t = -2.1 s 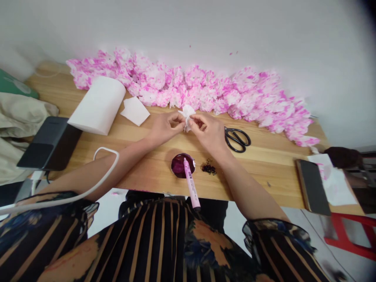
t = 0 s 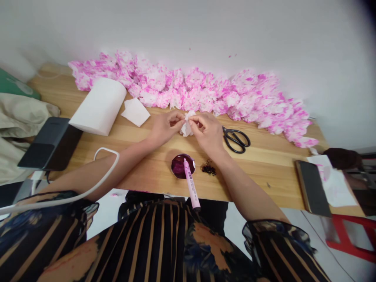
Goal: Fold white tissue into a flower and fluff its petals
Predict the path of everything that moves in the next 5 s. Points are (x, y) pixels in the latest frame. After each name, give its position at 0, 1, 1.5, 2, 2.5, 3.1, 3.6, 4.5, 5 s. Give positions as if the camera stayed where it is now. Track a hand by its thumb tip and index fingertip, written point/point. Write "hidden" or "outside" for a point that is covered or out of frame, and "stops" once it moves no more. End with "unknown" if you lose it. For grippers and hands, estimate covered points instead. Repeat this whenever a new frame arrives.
white tissue flower: (188, 123) (189, 120) (186, 115) (188, 113) (188, 112) (186, 114) (186, 112) (187, 116) (187, 116)
left hand: (187, 122)/(184, 123) (183, 119)/(182, 121) (181, 114)/(179, 118) (188, 121)/(184, 112) (185, 122)/(184, 126) (182, 120)/(180, 125) (183, 119)/(181, 124) (182, 117)/(185, 120) (185, 119)/(186, 120)
right hand: (191, 120)/(189, 124) (199, 113)/(196, 118) (186, 124)/(190, 132) (188, 121)/(189, 126) (189, 121)/(189, 124) (193, 119)/(191, 118) (193, 121)/(194, 126) (187, 153)/(184, 161) (197, 136)/(199, 144)

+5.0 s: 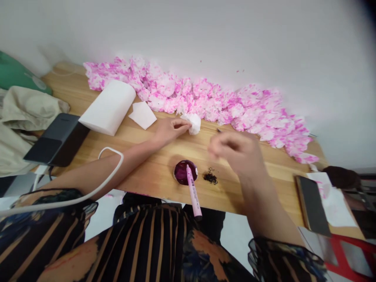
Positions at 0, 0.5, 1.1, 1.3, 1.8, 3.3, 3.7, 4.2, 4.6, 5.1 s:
left hand: (191, 126)/(192, 127) (192, 131)/(192, 132) (193, 133)/(193, 133) stops
right hand: (205, 145)/(205, 152) (197, 133)/(194, 134) (197, 134)/(192, 137) stops

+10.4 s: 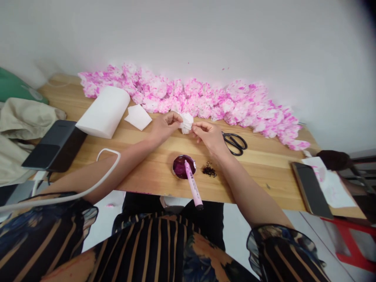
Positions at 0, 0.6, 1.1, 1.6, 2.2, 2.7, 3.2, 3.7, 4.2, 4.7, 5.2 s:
left hand: (179, 124)/(180, 122) (179, 121)/(181, 118) (183, 125)/(185, 125) (182, 125)/(184, 125) (183, 130)/(186, 131) (188, 129)/(187, 131) stops
right hand: (191, 128)/(189, 127) (204, 181)/(202, 187) (205, 118)/(203, 125) (189, 132)/(192, 133) (192, 130)/(188, 133) (191, 131)/(185, 133) (190, 131)/(186, 131) (190, 131)/(186, 132) (190, 131)/(187, 134) stops

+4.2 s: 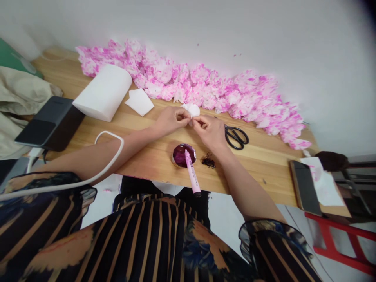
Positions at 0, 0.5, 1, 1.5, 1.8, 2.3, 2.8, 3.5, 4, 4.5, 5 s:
left hand: (189, 121)/(190, 123) (190, 120)/(190, 123) (189, 120)/(189, 123) (190, 119)/(189, 123) (188, 119)/(190, 123) (188, 120)/(188, 122) (190, 119)/(189, 122) (189, 119)/(189, 121) (191, 124)/(191, 128) (192, 118)/(189, 120) (186, 116)/(187, 109)
right hand: (193, 121)/(190, 124) (194, 121)/(190, 124) (193, 121)/(190, 125) (194, 121)/(190, 125) (193, 121)/(189, 125) (193, 121)/(190, 125) (195, 121)/(192, 125) (196, 116)/(194, 117) (196, 119)/(195, 114) (201, 115)/(197, 114) (197, 118)/(194, 118)

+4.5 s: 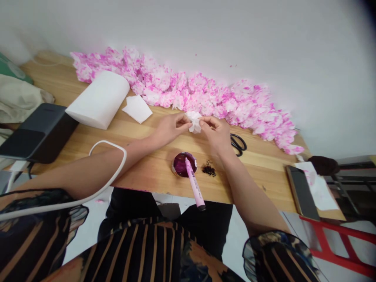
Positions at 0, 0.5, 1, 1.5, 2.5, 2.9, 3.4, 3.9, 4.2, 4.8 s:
left hand: (192, 125)/(188, 127) (185, 123)/(186, 116) (187, 126)/(192, 109) (191, 121)/(186, 114) (187, 122)/(187, 124) (188, 126)/(187, 130) (187, 121)/(187, 124) (190, 124)/(189, 119) (186, 123)/(191, 126) (192, 123)/(190, 126)
right hand: (200, 122)/(196, 121) (196, 125)/(193, 125) (194, 125)/(191, 126) (195, 123)/(193, 123) (192, 124)/(192, 128) (194, 123)/(195, 127) (202, 117)/(199, 122) (196, 124)/(193, 127) (196, 123)/(192, 125) (195, 125)/(188, 123)

